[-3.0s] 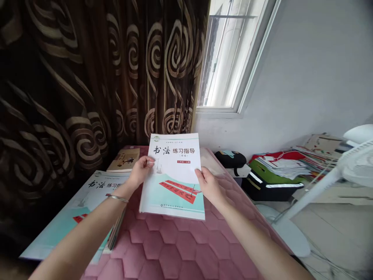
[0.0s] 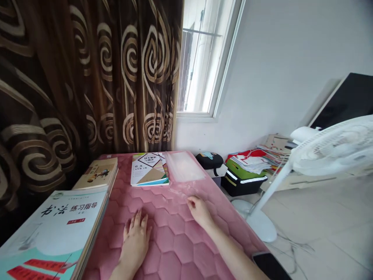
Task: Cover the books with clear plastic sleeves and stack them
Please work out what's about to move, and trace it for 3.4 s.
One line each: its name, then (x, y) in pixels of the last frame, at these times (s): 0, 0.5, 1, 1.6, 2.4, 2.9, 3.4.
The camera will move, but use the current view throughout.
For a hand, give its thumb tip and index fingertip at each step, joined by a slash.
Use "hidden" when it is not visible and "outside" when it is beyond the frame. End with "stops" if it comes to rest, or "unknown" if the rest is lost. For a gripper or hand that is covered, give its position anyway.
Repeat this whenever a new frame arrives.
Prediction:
clear plastic book sleeve: hidden (184, 167) (187, 210) (176, 237) (169, 240) (174, 237) (172, 237)
left hand: (146, 226)/(149, 215) (147, 227)/(148, 215) (137, 215)/(141, 212) (144, 224)/(144, 212) (137, 225)/(133, 219) (118, 220)/(117, 212) (115, 224)/(115, 213)
right hand: (189, 200)/(184, 201) (182, 178)/(180, 174) (171, 233)/(160, 228) (195, 208)/(197, 212) (182, 215)/(180, 209) (208, 209)/(205, 203) unknown

